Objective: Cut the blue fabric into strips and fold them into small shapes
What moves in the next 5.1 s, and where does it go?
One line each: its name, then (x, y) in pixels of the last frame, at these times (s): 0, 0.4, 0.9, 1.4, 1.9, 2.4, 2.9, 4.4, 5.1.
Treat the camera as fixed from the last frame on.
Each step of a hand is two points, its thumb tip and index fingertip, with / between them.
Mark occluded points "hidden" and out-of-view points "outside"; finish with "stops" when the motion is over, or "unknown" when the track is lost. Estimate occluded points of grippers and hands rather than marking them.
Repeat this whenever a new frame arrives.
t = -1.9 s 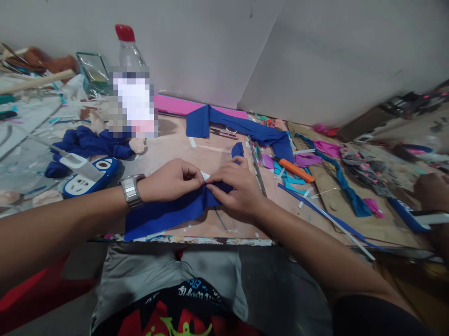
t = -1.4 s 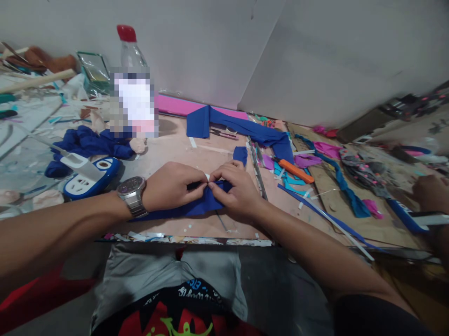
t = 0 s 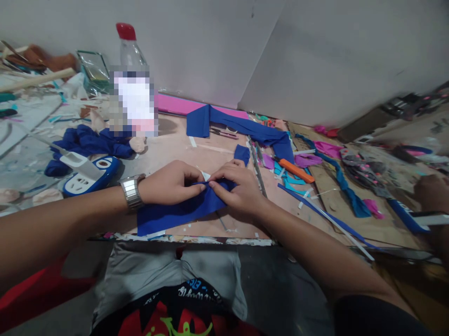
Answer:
left hand: (204, 188)/(199, 194) (202, 186)/(202, 193) (208, 182)/(202, 191) (207, 185)/(201, 188) (206, 185)/(204, 188) (206, 189)/(197, 194) (201, 185)/(197, 194) (206, 182)/(201, 187) (197, 180)/(195, 185)

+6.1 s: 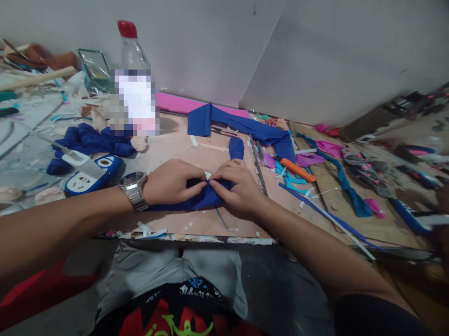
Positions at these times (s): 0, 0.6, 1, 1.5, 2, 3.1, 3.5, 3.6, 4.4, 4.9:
left hand: (206, 184)/(203, 187) (200, 183)/(198, 187) (202, 186)/(201, 192) (202, 183)/(198, 191) (204, 187)/(204, 190) (209, 181)/(204, 189) (210, 182)/(204, 191) (210, 183)/(205, 191) (207, 185)/(206, 186) (207, 189)/(195, 194)

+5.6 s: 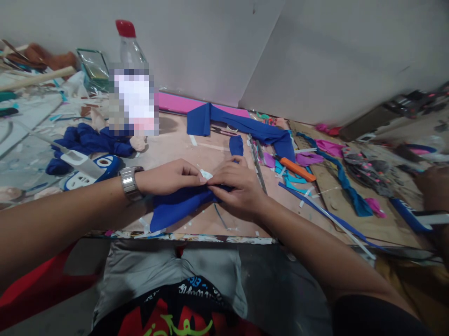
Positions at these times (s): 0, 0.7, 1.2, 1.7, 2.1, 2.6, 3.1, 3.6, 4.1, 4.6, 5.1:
blue fabric strip: (199, 196) (203, 192) (203, 194) (203, 193) (206, 194) (207, 198) (208, 200) (207, 198) (205, 200) (197, 195) (198, 194)
left hand: (209, 184)/(200, 194) (206, 181)/(204, 183) (212, 188)/(202, 191) (209, 182)/(204, 188) (207, 182)/(204, 183) (209, 185)/(205, 186) (208, 187)/(204, 189) (206, 187)/(204, 189) (209, 186)/(199, 194) (204, 183)/(203, 192) (210, 179)/(204, 189)

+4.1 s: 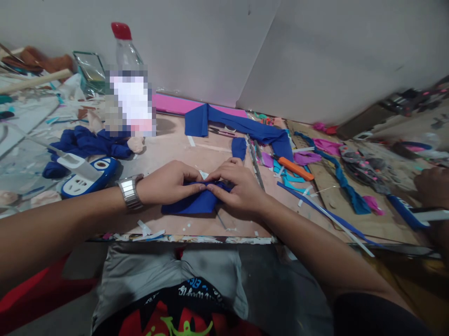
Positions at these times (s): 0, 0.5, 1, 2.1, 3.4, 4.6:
left hand: (207, 187)/(197, 195) (202, 184)/(201, 193) (208, 180)/(202, 190) (205, 184)/(204, 186) (207, 184)/(206, 187) (201, 185)/(204, 192)

